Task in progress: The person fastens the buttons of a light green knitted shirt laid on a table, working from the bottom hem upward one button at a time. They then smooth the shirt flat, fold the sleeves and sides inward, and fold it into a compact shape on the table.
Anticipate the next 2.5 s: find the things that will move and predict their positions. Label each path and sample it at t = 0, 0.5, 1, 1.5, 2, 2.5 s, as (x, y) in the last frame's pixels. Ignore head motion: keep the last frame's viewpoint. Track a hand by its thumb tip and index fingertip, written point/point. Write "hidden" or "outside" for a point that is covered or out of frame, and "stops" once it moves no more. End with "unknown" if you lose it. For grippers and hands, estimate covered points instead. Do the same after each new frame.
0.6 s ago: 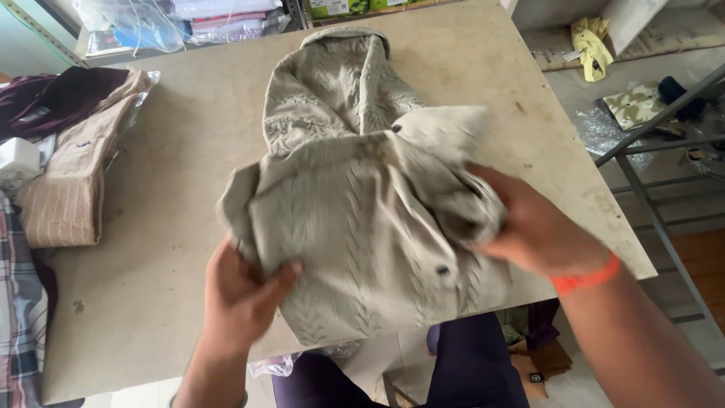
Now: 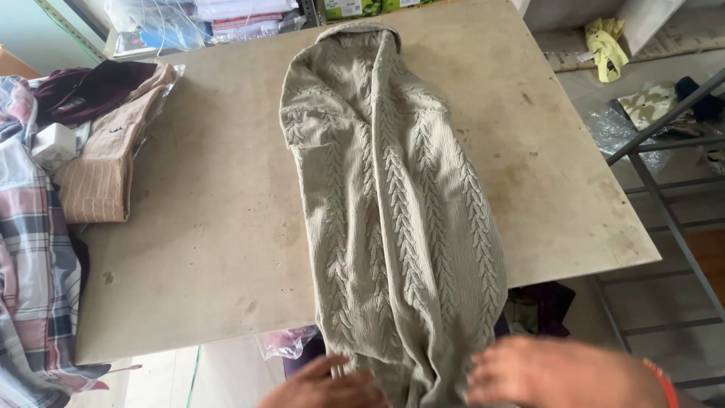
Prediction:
light green knitted shirt: (391, 210) (377, 182) (385, 164) (386, 155) (391, 163) (393, 166)
left hand: (369, 391)/(374, 368) (361, 204)/(337, 157) (348, 162)/(339, 133) (337, 150)/(336, 140) (386, 197)/(390, 146) (387, 196)/(388, 153)
right hand: outside/(466, 388) (403, 196)/(404, 154) (410, 154)/(413, 132) (435, 134)/(427, 122) (456, 163)/(469, 126) (476, 123)/(475, 101)

